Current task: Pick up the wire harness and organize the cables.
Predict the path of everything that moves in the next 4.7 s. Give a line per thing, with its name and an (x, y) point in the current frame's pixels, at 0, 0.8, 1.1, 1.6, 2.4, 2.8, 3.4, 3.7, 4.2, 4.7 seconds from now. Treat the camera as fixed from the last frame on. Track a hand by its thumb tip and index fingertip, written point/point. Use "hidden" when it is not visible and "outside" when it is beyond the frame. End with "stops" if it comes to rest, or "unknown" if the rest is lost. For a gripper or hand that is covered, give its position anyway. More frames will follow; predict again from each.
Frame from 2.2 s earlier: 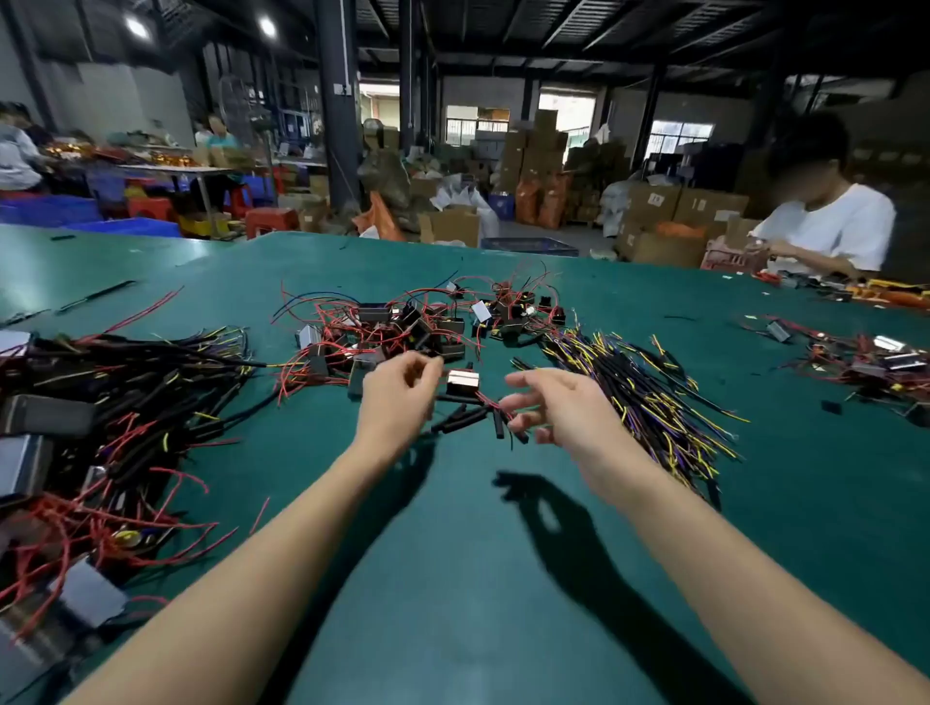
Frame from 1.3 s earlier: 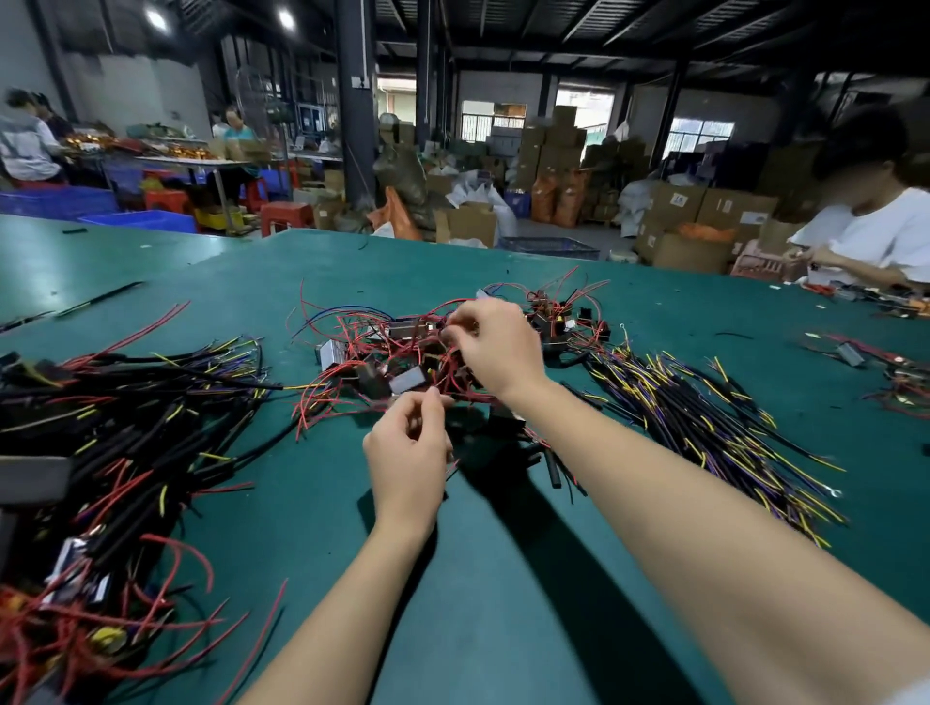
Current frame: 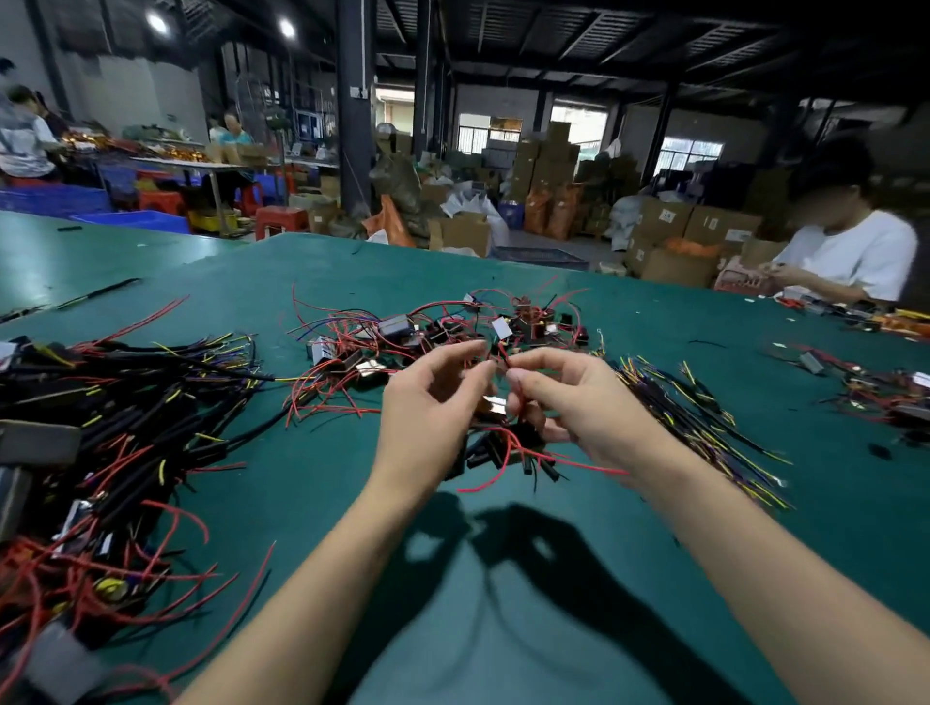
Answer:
wire harness with gray modules and red wires: (498, 433) (519, 469) (518, 475) (497, 464) (490, 481) (488, 480) (499, 497) (504, 500) (509, 507) (500, 511)
black heat shrink tube: hidden hidden hidden hidden hidden (532, 459) (551, 433) (556, 431) (568, 428) (569, 428)
left hand: (491, 362)/(492, 341) (528, 424)/(541, 431) (518, 426)/(522, 429) (502, 396)/(495, 404) (507, 434)/(510, 419) (502, 427)/(505, 424) (517, 436)/(526, 438) (525, 442)/(535, 444) (528, 445)/(536, 439) (525, 437)/(527, 445)
right hand: (507, 375)/(502, 370) (534, 434)/(536, 434) (534, 434)/(538, 434) (563, 449)/(545, 457) (516, 438)/(521, 446) (522, 440)/(549, 446) (531, 450)/(528, 434) (535, 438)/(536, 445) stops

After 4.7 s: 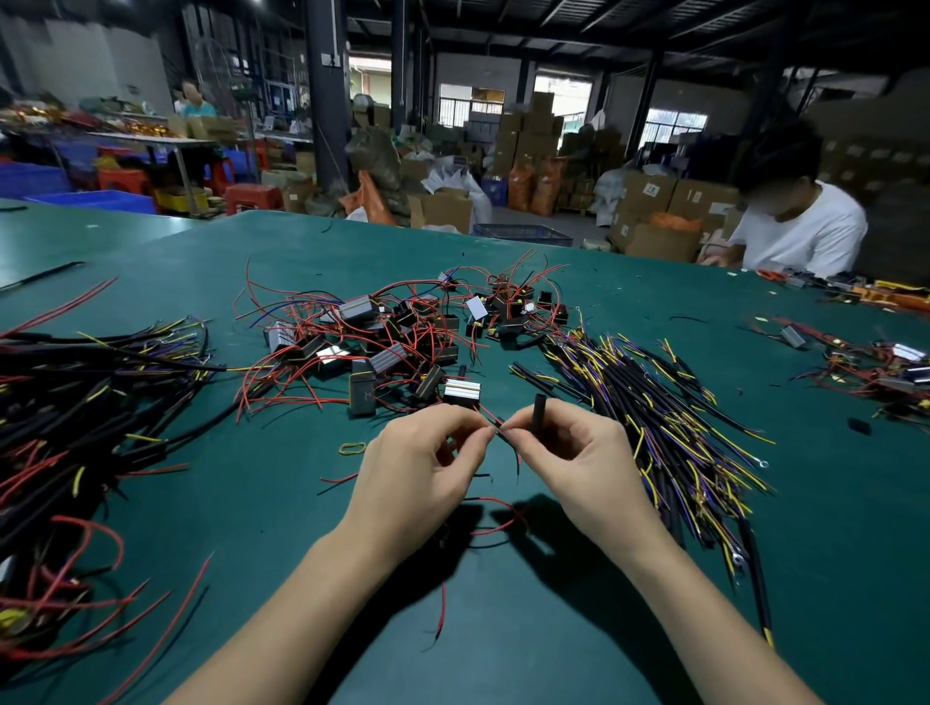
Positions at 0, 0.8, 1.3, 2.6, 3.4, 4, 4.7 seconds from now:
wire harness with gray modules and red wires: (465, 509) (463, 507) (464, 517) (460, 519) (459, 518) (456, 528) (453, 535)
black heat shrink tube: (539, 416) (575, 412) (550, 416) (555, 422) (521, 439) (507, 448) (493, 456)
left hand: (491, 427)/(494, 435) (497, 436)/(502, 449) (497, 437)/(505, 445) (502, 456)/(499, 455) (508, 470)/(482, 444) (485, 478)/(478, 475) (483, 481)/(480, 467)
right hand: (506, 428)/(503, 434) (548, 402)/(543, 403) (529, 412)/(525, 413) (531, 407)/(526, 427) (494, 430)/(496, 448) (477, 449)/(485, 463) (517, 419)/(505, 434)

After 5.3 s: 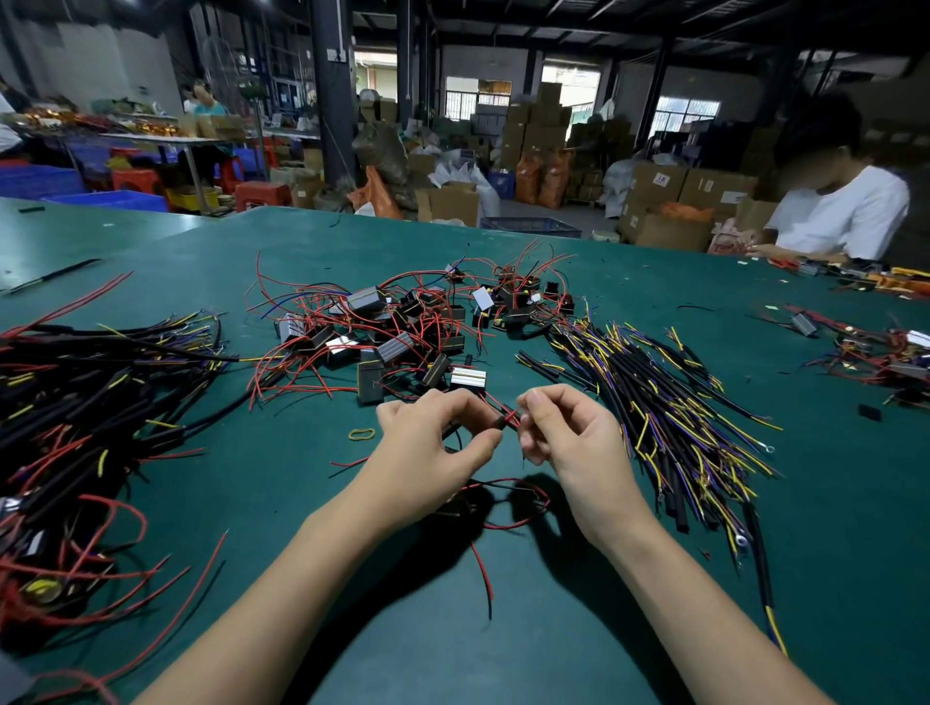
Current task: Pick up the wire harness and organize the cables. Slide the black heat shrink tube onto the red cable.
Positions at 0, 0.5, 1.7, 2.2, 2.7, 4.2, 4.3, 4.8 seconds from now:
wire harness with gray modules and red wires: (465, 499) (467, 499) (453, 441) (460, 440) (449, 425) (481, 414) (477, 412) (469, 424)
black heat shrink tube: (487, 427) (447, 430) (423, 388) (429, 390) (410, 375) (428, 383) (425, 381) (418, 384)
left hand: (507, 427)/(505, 429) (502, 415)/(500, 432) (404, 356)/(412, 359) (406, 351)/(415, 358) (383, 342)/(388, 348) (403, 361)/(409, 368) (398, 361)/(403, 367) (393, 354)/(397, 361)
right hand: (527, 392)/(517, 408) (525, 387)/(514, 402) (481, 449)/(493, 450) (445, 447)/(462, 457) (460, 431)/(455, 446) (479, 482)/(512, 455) (467, 475)/(507, 455) (477, 457)/(485, 456)

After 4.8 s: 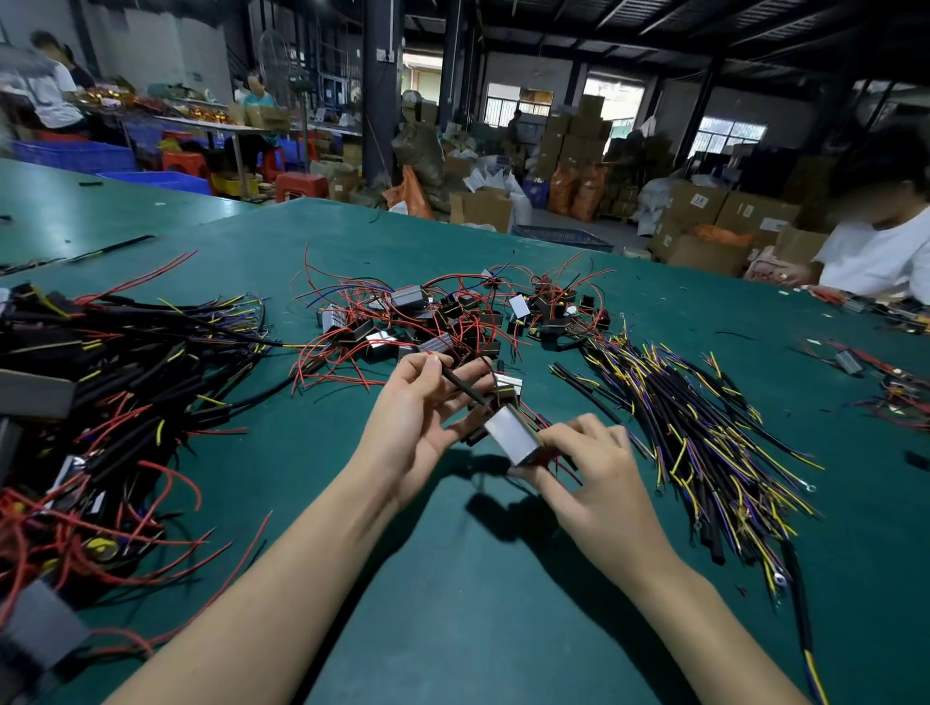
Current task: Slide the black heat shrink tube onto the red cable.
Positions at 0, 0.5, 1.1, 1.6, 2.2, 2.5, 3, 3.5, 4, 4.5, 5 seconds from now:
wire harness with gray modules and red wires: (510, 430) (491, 442) (506, 471) (501, 443) (491, 450) (493, 453) (491, 476) (499, 471) (510, 468) (509, 479) (517, 484)
black heat shrink tube: (462, 385) (467, 386) (502, 415) (473, 401) (475, 421) (476, 423) (474, 426) (474, 420) (482, 418) (485, 433) (480, 431)
left hand: (440, 354)/(445, 361) (452, 347)/(455, 358) (491, 370)/(498, 383) (464, 354)/(466, 374) (475, 359)/(476, 381) (476, 365)/(479, 384) (479, 368)/(482, 383) (478, 367)/(480, 384) (488, 370)/(491, 389) (495, 390)/(503, 407) (536, 423)/(528, 431)
right hand: (515, 463)/(523, 463) (530, 453)/(562, 478) (519, 434)/(521, 441) (510, 455)/(513, 452) (520, 418)/(523, 453) (510, 429)/(514, 438) (509, 441)/(494, 433) (530, 414)/(528, 417) (546, 420)/(548, 421) (543, 420)/(540, 419) (548, 424)/(547, 435)

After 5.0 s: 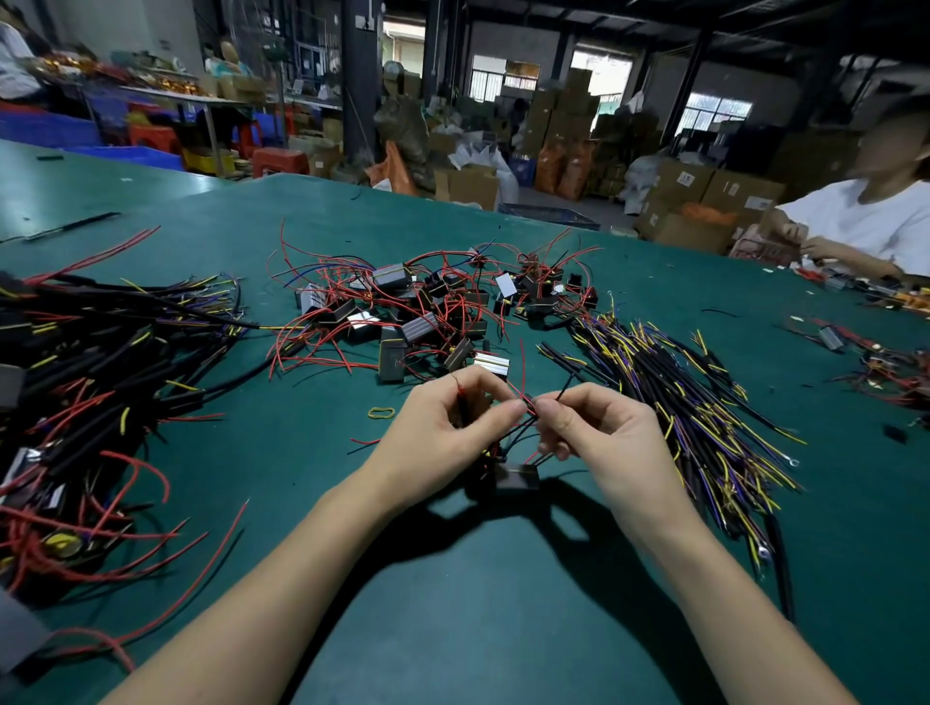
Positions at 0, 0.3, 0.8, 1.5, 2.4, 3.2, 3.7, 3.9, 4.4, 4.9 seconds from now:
wire harness with gray modules and red wires: (504, 465) (505, 472) (508, 475) (493, 487) (490, 491) (486, 489) (483, 484) (485, 484) (479, 482) (477, 483)
black heat shrink tube: (465, 413) (469, 417) (471, 419) (465, 414) (473, 415) (479, 418) (459, 399) (472, 407) (454, 399) (454, 396)
left hand: (523, 403)/(515, 412) (527, 424)/(522, 429) (531, 421)/(526, 433) (527, 405)/(528, 413) (523, 415)/(527, 418) (518, 414)/(523, 416) (511, 410)/(515, 422) (523, 411)/(529, 416) (501, 400)/(506, 409) (500, 397)/(506, 406)
right hand: (535, 404)/(534, 415) (527, 411)/(518, 413) (545, 394)/(546, 382) (541, 398)/(536, 404) (533, 416)/(533, 438) (525, 427)/(531, 434) (524, 421)/(531, 434) (529, 424)/(542, 432) (574, 382)/(569, 390) (561, 398)/(559, 398)

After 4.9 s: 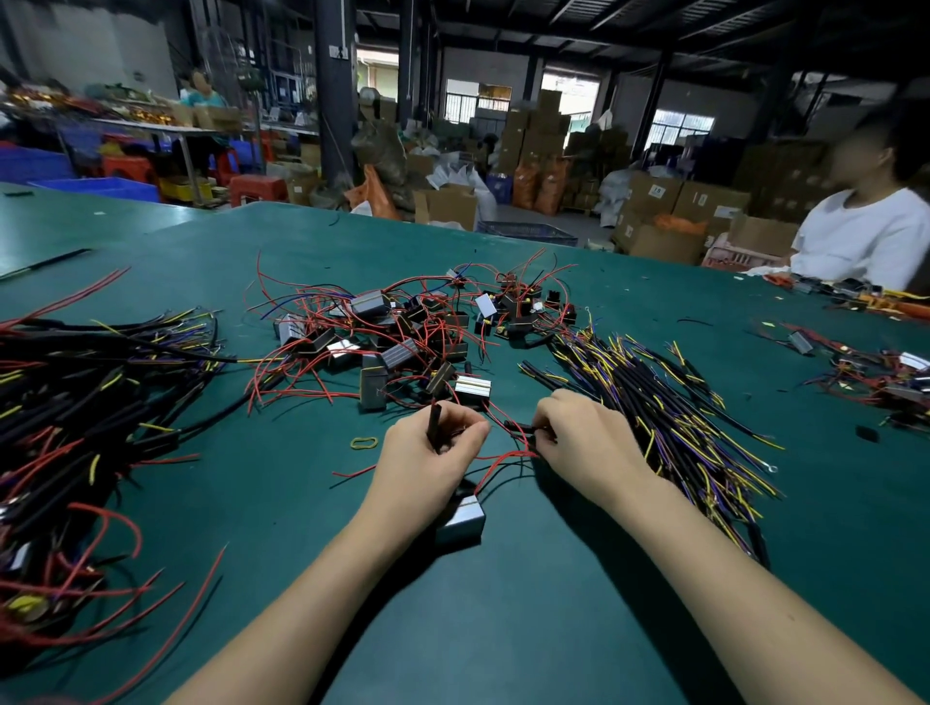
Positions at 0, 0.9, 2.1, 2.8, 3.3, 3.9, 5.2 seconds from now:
black heat shrink tube: (434, 424) (429, 427) (460, 429) (460, 432) (472, 434) (460, 429) (439, 418)
black heat shrink tube: (526, 430) (538, 426) (516, 444) (511, 452) (490, 456) hidden hidden
black sleeved cable with yellow and purple wires: (546, 379) (546, 379) (546, 379) (546, 379) (546, 379) (550, 386) (567, 447)
left hand: (480, 422)/(487, 432) (486, 426)/(493, 426) (500, 467)/(492, 444) (503, 465)/(498, 448) (514, 451)/(521, 456) (498, 438)/(503, 444) (484, 416)/(490, 423)
right hand: (542, 419)/(540, 419) (535, 425)/(534, 418) (498, 455)/(491, 458) (534, 428)/(534, 438) (527, 436)/(527, 445) (585, 398)/(578, 395) (578, 460)/(571, 453)

